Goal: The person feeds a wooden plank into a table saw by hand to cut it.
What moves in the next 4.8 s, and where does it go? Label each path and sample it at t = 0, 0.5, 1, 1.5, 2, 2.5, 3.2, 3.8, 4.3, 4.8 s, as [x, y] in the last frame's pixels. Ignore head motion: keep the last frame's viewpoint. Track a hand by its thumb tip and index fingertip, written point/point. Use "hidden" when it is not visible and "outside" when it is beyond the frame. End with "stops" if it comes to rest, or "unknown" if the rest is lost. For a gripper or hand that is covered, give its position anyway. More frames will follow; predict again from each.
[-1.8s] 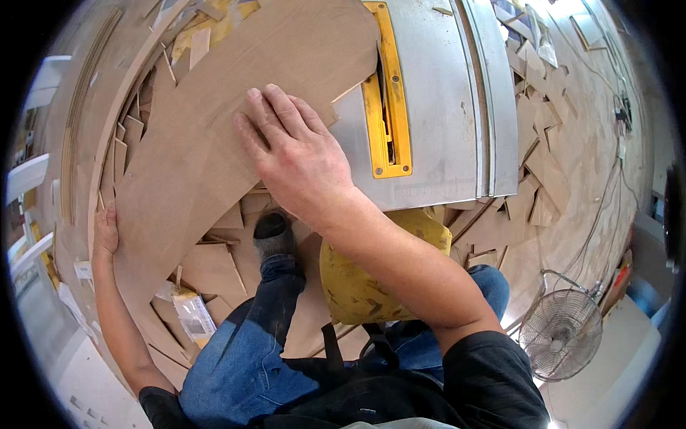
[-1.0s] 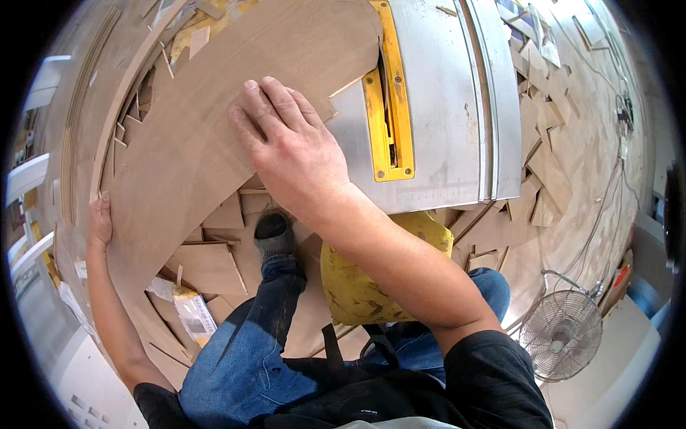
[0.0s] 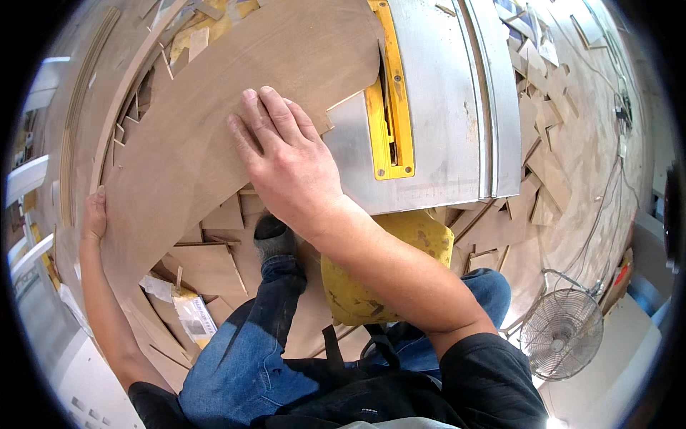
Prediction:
wide light-brown wooden plank: [204, 123] [204, 121] [201, 110] [202, 113] [202, 121] [206, 140] [208, 185] [163, 164] hidden hidden
left hand: [100, 188]/[103, 204] [103, 181]/[109, 192] [101, 170]/[106, 184] [102, 175]/[101, 193] [99, 182]/[102, 196] [103, 192]/[106, 205] [114, 273]/[115, 276] [94, 350]/[96, 346] unknown
right hand: [259, 154]/[238, 120] [254, 152]/[244, 113] [253, 135]/[237, 101] [249, 151]/[241, 109] [250, 162]/[242, 121] [254, 186]/[245, 144] [264, 271]/[230, 244] [616, 271]/[659, 250] unknown

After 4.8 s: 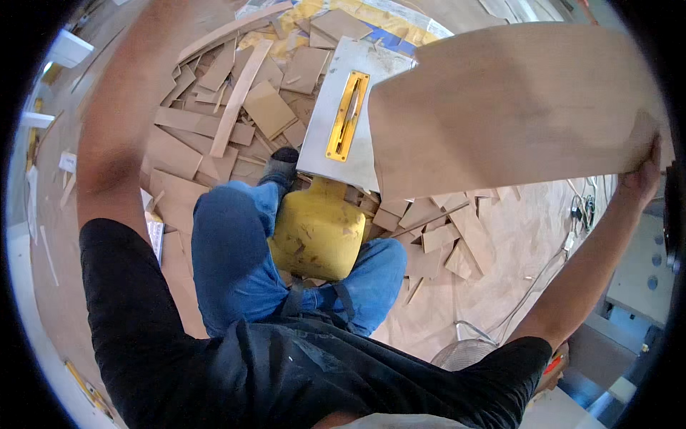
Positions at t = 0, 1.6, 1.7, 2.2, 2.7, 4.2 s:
wide light-brown wooden plank: [525, 105] [437, 89] [435, 91] [436, 98] [435, 100] [431, 100]
left hand: outside [397, 41]/[401, 31] [395, 42]/[397, 33] [393, 46]/[397, 38] stops
right hand: [652, 138]/[645, 122] [515, 106]/[510, 101] [514, 107]/[508, 102] stops

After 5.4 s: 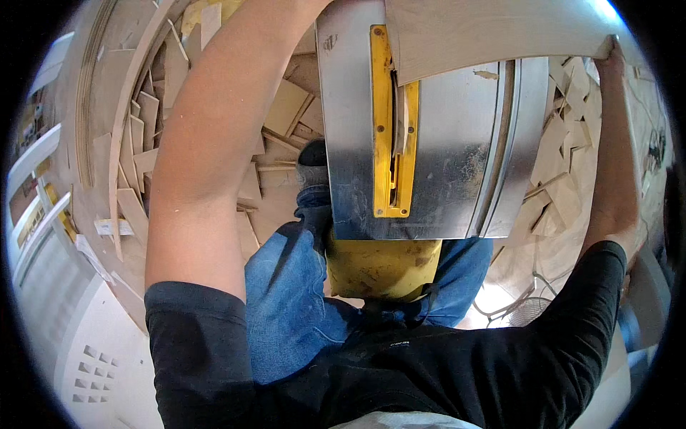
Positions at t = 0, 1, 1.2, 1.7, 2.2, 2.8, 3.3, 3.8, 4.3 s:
wide light-brown wooden plank: [509, 23] [506, 32] [506, 35] [504, 34] [501, 34] [505, 41] [505, 48] stops
right hand: [610, 32]/[604, 24] [614, 42]/[608, 35] [615, 44]/[609, 38] [613, 43]/[606, 35] [615, 48]/[608, 40] stops

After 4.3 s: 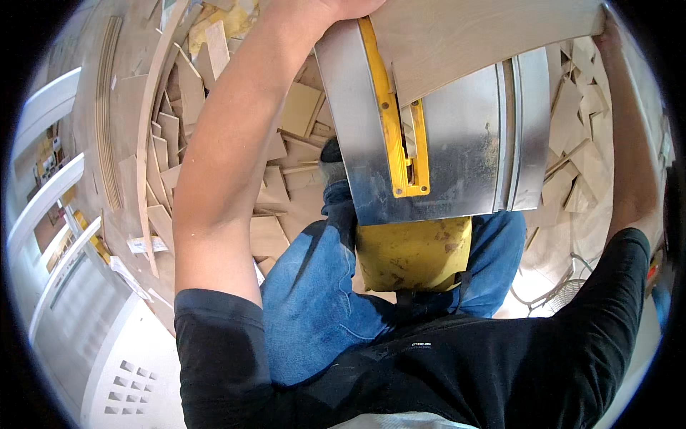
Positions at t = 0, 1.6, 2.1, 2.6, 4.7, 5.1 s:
wide light-brown wooden plank: [495, 21] [489, 11] [478, 9] [479, 8] [65, 214] [197, 130]
left hand: outside outside outside outside [74, 228]/[72, 209] [150, 211]/[153, 198]

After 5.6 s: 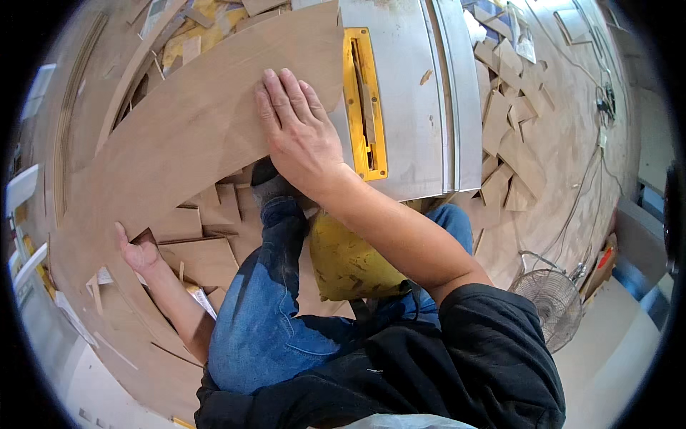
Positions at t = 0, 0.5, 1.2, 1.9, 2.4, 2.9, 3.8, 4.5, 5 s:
wide light-brown wooden plank: [202, 127] [206, 129] [209, 128] [211, 143] [214, 155] [198, 144] [211, 127] [214, 134] [212, 123]
left hand: [117, 226]/[115, 213] [116, 229]/[115, 217] [122, 232]/[121, 219] [127, 244]/[126, 230] [129, 251]/[130, 237] [124, 246]/[125, 233] [127, 236]/[127, 221] [128, 240]/[128, 226] [129, 232]/[130, 219]
right hand: [272, 128]/[264, 87] [283, 128]/[273, 87] [288, 128]/[272, 89] [289, 145]/[277, 105] [293, 159]/[275, 122] [277, 148]/[260, 111] [284, 128]/[276, 87] [295, 133]/[273, 94] [293, 121]/[271, 82]

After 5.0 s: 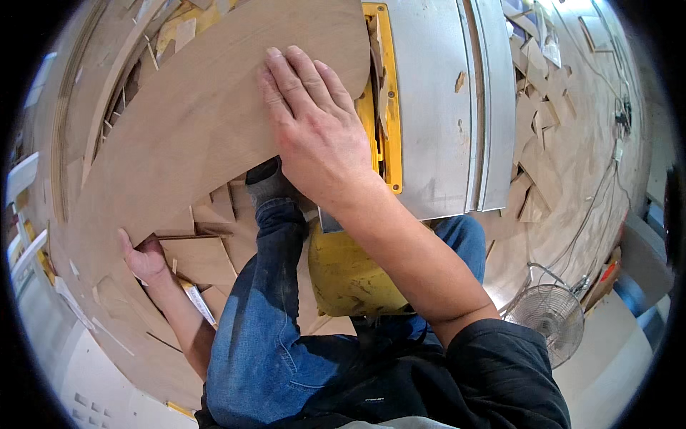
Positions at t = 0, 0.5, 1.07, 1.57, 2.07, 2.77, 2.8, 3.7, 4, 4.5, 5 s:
wide light-brown wooden plank: [202, 116] [205, 124] [207, 133] [208, 143] [197, 142] [197, 116] [197, 116] [207, 127] [207, 125] [207, 121] [202, 113]
left hand: [119, 231]/[120, 216] [119, 237]/[120, 222] [118, 241]/[121, 226] [116, 245]/[120, 229] [115, 245]/[118, 230] [120, 228]/[122, 215] [120, 228]/[122, 215] [119, 238]/[121, 224] [118, 234]/[119, 221] [120, 228]/[120, 216] [119, 229]/[120, 215]
right hand: [292, 118]/[265, 69] [294, 128]/[268, 80] [286, 142]/[272, 92] [290, 156]/[271, 106] [280, 156]/[259, 107] [274, 120]/[265, 68] [275, 120]/[267, 67] [289, 133]/[269, 84] [285, 133]/[269, 83] [287, 132]/[268, 81] [280, 118]/[265, 69]

